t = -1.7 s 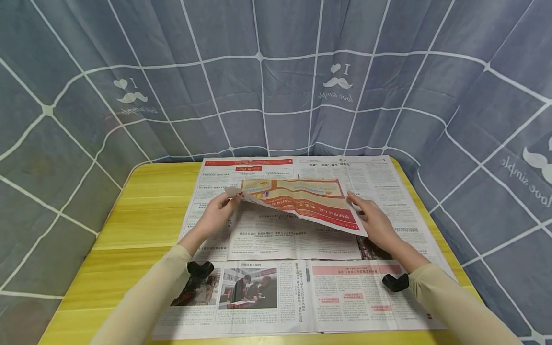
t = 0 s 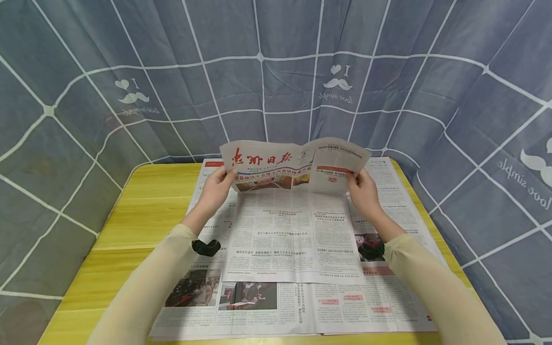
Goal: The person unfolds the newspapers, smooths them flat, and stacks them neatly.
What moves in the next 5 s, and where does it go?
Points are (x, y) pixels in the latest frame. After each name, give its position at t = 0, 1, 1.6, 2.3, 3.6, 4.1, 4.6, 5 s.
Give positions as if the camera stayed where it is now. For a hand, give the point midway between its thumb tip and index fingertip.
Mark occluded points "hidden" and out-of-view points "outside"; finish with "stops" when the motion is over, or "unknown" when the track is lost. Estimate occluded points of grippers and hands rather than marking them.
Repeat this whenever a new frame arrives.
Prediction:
newspaper with red masthead and red-orange advert: (293, 201) (293, 202) (293, 204) (294, 222) (301, 232) stops
left hand: (235, 166) (238, 178) (240, 180) (240, 191) (246, 204) (245, 204) (274, 206) (309, 228)
right hand: (344, 169) (344, 176) (338, 183) (337, 192) (344, 207) stops

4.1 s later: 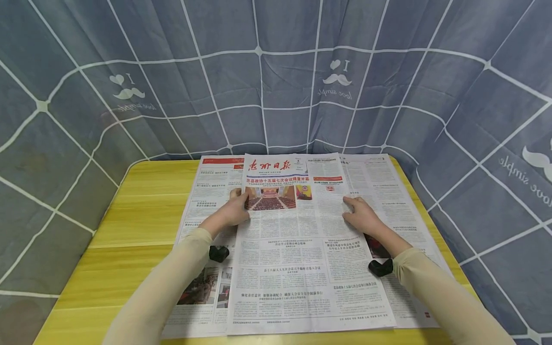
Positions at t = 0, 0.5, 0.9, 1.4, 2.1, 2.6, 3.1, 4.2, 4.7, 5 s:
left hand: (243, 202) (272, 204) (308, 226) (316, 232) (318, 224) (320, 207) (320, 205) (320, 207) stops
right hand: (342, 205) (342, 205) (342, 205) (343, 205) (349, 198) (336, 200) (331, 204) (336, 203) (337, 205) (340, 208)

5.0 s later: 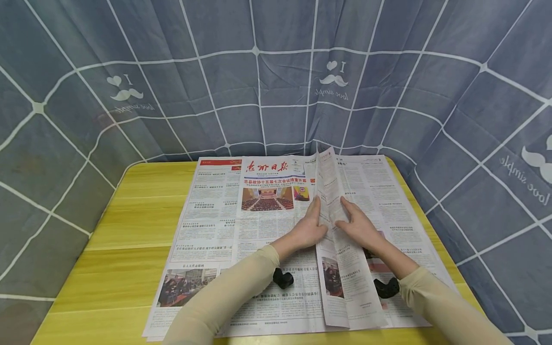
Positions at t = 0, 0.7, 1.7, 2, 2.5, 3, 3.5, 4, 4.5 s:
newspaper with red masthead and red-orange advert: (300, 236) (305, 234) (299, 232) (297, 229) (289, 224) (287, 220) (286, 218) (287, 218) hidden
left hand: (318, 210) (305, 204) (258, 193) (244, 187) (223, 178) (208, 175) (199, 174) (188, 176) unknown
right hand: (338, 208) (338, 209) (341, 204) (346, 200) (358, 193) (367, 189) (373, 187) (381, 186) unknown

